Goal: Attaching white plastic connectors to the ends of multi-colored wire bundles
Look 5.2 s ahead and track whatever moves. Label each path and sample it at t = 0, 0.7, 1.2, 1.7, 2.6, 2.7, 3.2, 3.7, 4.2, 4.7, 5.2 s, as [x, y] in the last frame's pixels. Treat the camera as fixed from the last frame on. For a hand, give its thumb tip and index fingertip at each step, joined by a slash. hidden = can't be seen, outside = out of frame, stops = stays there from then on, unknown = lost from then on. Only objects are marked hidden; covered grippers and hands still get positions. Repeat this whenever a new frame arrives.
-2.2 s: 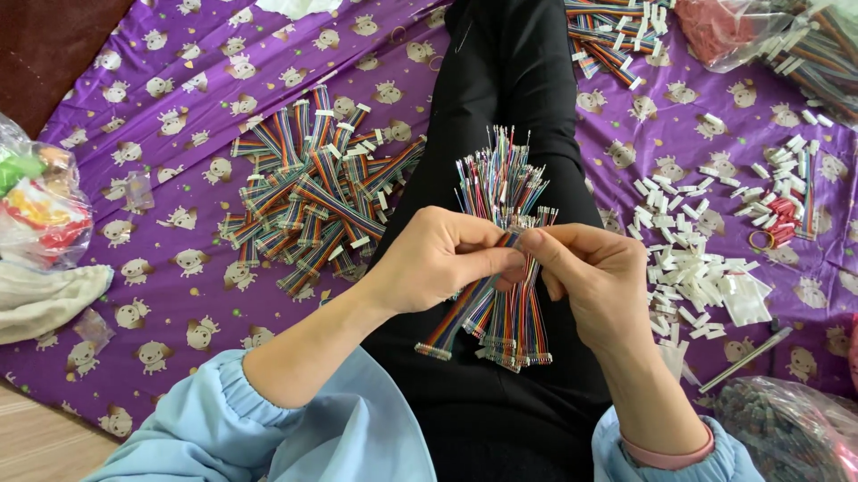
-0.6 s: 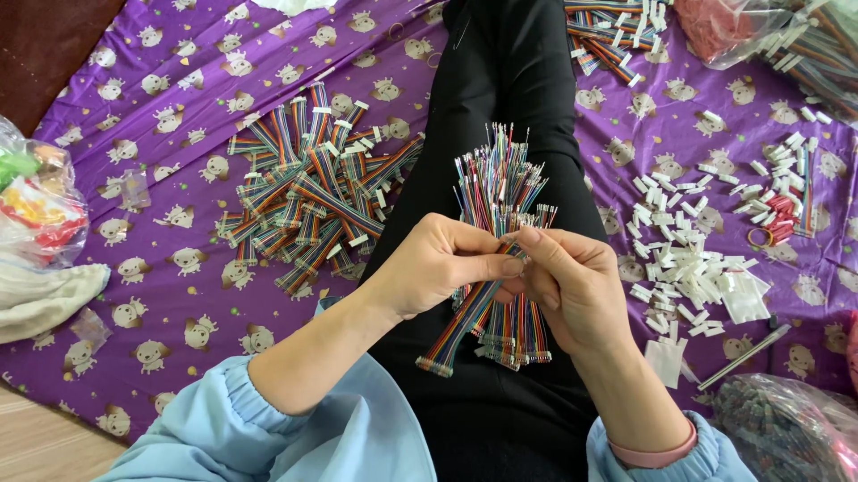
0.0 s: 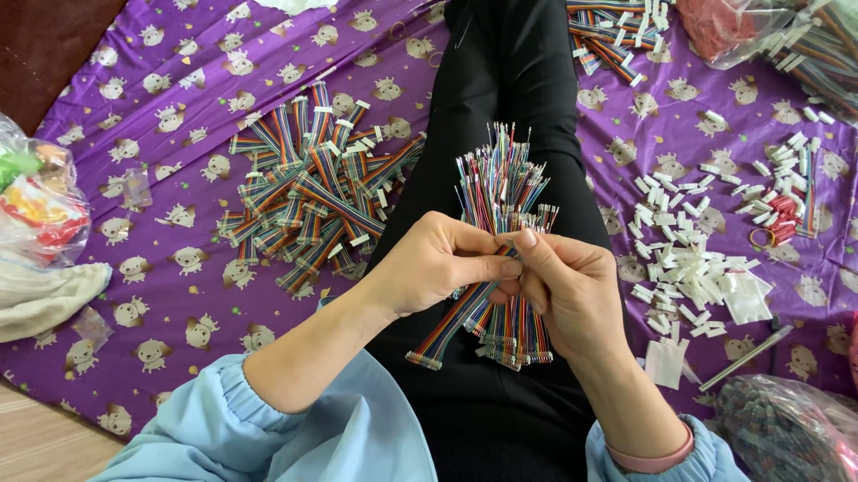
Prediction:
rainbow ribbon cable: [468, 301] [459, 293] [456, 292] [449, 298] [424, 291] [423, 291] [419, 289] [418, 291] [420, 294] stops
white plastic connector: hidden hidden [502, 247] [513, 260] [515, 281] [515, 280] [511, 278] [508, 282] stops
left hand: [523, 271]/[522, 271] [520, 256]/[520, 259] [509, 271]/[512, 274] [506, 300]/[506, 302] [493, 297]/[494, 297] [495, 297]/[494, 296] [489, 295]/[486, 296] [487, 301]/[486, 300] stops
right hand: [521, 230]/[499, 230] [529, 221]/[512, 216] [522, 270]/[514, 218] [514, 277]/[504, 239] [526, 287]/[511, 273] [525, 285]/[509, 272] [521, 284]/[507, 270] [519, 287]/[505, 273] [520, 283]/[503, 272] [516, 290]/[499, 276] [512, 288]/[499, 279]

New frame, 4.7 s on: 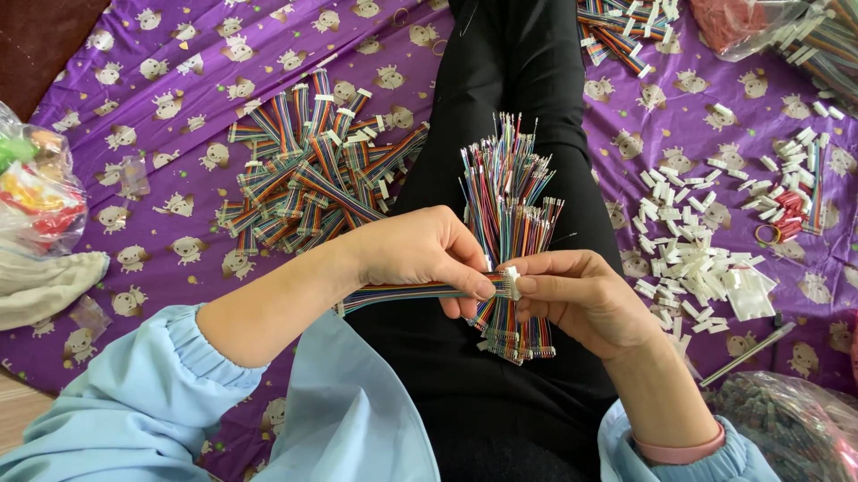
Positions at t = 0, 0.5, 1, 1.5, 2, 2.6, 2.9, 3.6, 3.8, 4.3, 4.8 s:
rainbow ribbon cable: [424, 291] [420, 292] [420, 292] [421, 295] [427, 284] [431, 283] [438, 277] [439, 258] [435, 251] [445, 239] [396, 203]
white plastic connector: [511, 280] [506, 278] [506, 274] [503, 273] [506, 276] [516, 267] [516, 260] [522, 249] [519, 244] [530, 242] [475, 195]
left hand: [490, 298]/[491, 296] [488, 296]/[487, 295] [489, 291]/[488, 291] [491, 290]/[491, 295] [483, 286]/[490, 299] [488, 256]/[485, 278] [488, 265]/[480, 285] [489, 252]/[480, 270] [493, 252]/[487, 263] [505, 247]/[490, 246] [459, 197]/[453, 183]
right hand: [521, 285]/[504, 270] [518, 283]/[504, 273] [510, 280]/[504, 268] [502, 283]/[502, 270] [502, 286]/[501, 276] [518, 270]/[512, 266] [515, 266]/[514, 259] [518, 255]/[517, 251] [514, 254]/[513, 249] [530, 248]/[523, 247] [561, 231]/[556, 214]

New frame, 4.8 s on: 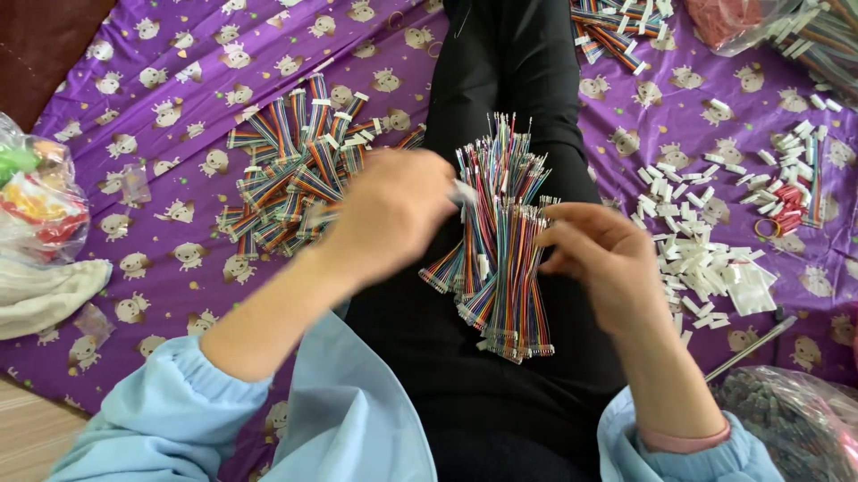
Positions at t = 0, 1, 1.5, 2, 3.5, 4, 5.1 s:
rainbow ribbon cable: [386, 204] [333, 215] stops
white plastic connector: [464, 194] [359, 174] stops
rainbow ribbon cable: hidden [513, 273] [517, 258] [528, 201] [471, 287] [467, 290] [457, 306]
left hand: [451, 198]/[445, 183] [506, 343]/[513, 320] [490, 246]/[496, 260] [526, 264]/[539, 277] [523, 257]/[525, 252] [519, 263]/[518, 257] [523, 276]/[524, 267]
right hand: [553, 229]/[548, 212] [571, 233]/[552, 227] [526, 309]/[482, 345] [511, 284]/[510, 317] [548, 216]/[516, 223] [538, 226]/[507, 243] [521, 233]/[501, 230]

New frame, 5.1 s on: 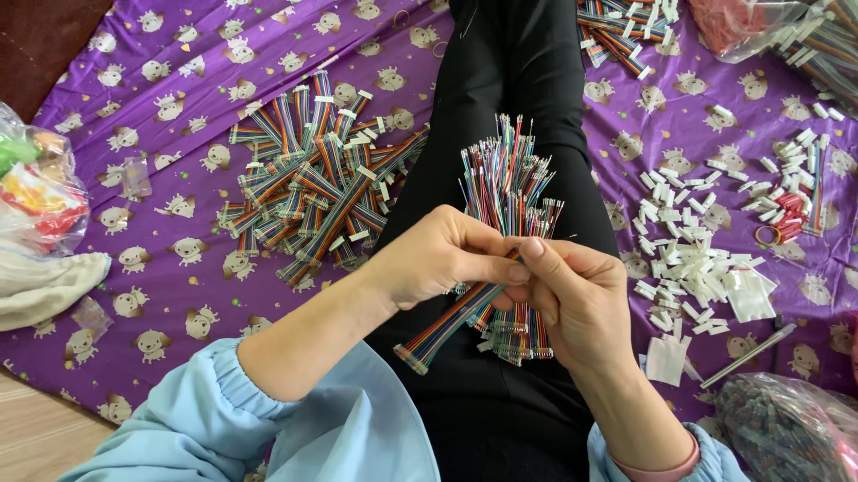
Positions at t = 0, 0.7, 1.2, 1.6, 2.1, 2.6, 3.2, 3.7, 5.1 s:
rainbow ribbon cable: [463, 308] [449, 287] [456, 283] [434, 278] [432, 278] [427, 282] [429, 285] [433, 279] [338, 191]
white plastic connector: hidden hidden [513, 256] [531, 268] [528, 271] [520, 269] [514, 264] [518, 267] [394, 155]
left hand: [530, 279]/[532, 270] [505, 280]/[507, 278] [515, 283]/[517, 281] [505, 286]/[505, 284] [506, 287]/[504, 284] [497, 287]/[496, 287] [502, 282]/[502, 291] [494, 277]/[486, 300] [383, 172]/[389, 177]
right hand: [529, 236]/[509, 232] [513, 280]/[513, 219] [518, 276]/[506, 242] [538, 274]/[524, 259] [535, 277]/[524, 260] [531, 272]/[520, 259] [511, 274]/[512, 261] [514, 277]/[514, 264] [683, 236]/[680, 226]

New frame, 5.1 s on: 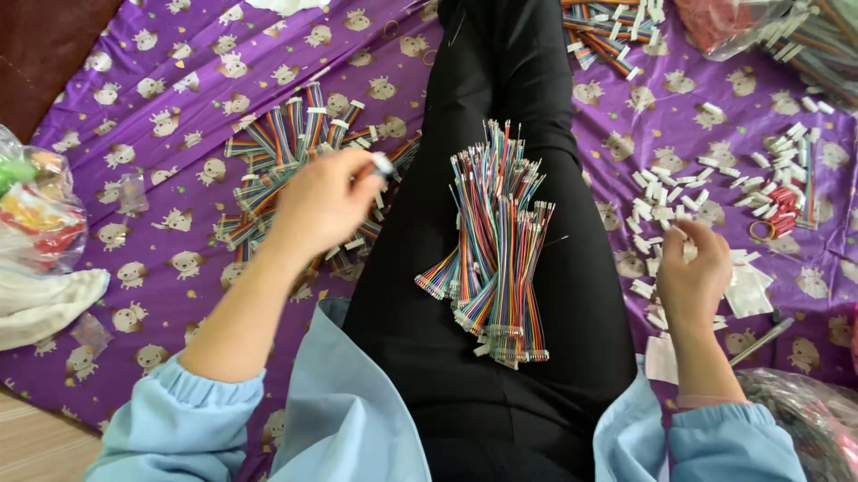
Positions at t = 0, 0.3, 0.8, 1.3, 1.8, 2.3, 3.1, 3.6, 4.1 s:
rainbow ribbon cable: [328, 201] [328, 215] [327, 239] stops
white plastic connector: [382, 163] [376, 174] [365, 193] stops
rainbow ribbon cable: hidden hidden [502, 267] [502, 194] [540, 166] [552, 161] [504, 152] [511, 178] [490, 192]
handful of white plastic connectors: hidden [681, 269] [700, 257] [648, 232] [620, 240] [654, 203] [575, 293] [565, 304] [552, 303]
left hand: [374, 180]/[381, 184] [401, 192]/[404, 170] [508, 351]/[521, 315] [478, 215]/[483, 218] [491, 275]/[485, 285] [511, 239]/[505, 219] [521, 202]/[522, 212] [531, 240]/[543, 241] [513, 195]/[525, 209]
right hand: [677, 233]/[673, 224] [634, 266]/[659, 251] [720, 222]/[706, 226] [658, 190]/[642, 172] [609, 186]/[585, 211] [602, 173]/[603, 142] [551, 242]/[528, 235] [510, 267]/[503, 272] [496, 283]/[494, 289]

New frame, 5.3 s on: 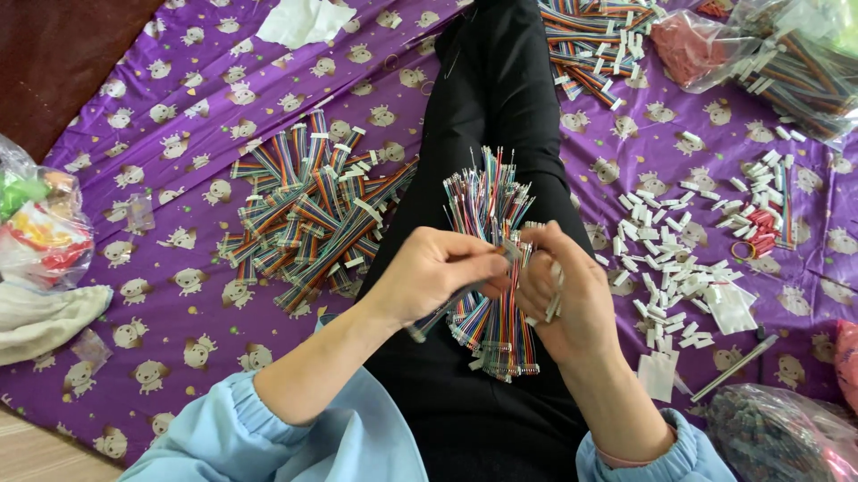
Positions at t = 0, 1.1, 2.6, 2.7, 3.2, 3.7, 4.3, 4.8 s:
rainbow ribbon cable: [463, 291] [424, 310] [405, 306] [408, 309] [416, 303] [419, 285] [389, 266] [324, 265]
white plastic connector: hidden [500, 284] [486, 289] [485, 295] [487, 298] [493, 281] [461, 251] [359, 230]
handful of white plastic connectors: [551, 295] [552, 325] [535, 310] [531, 309] [533, 306] [536, 303] [548, 300] [583, 297]
left hand: [505, 265]/[512, 266] [488, 308]/[488, 305] [473, 305]/[472, 306] [473, 311]/[472, 311] [470, 302]/[467, 321] [470, 289]/[458, 307] [451, 259]/[450, 270] [507, 337]/[512, 327]
right hand: [548, 225]/[514, 231] [509, 291]/[491, 276] [490, 297]/[485, 285] [487, 304]/[484, 290] [482, 302]/[482, 289] [493, 290]/[491, 280] [504, 276]/[499, 259] [560, 238]/[542, 255]

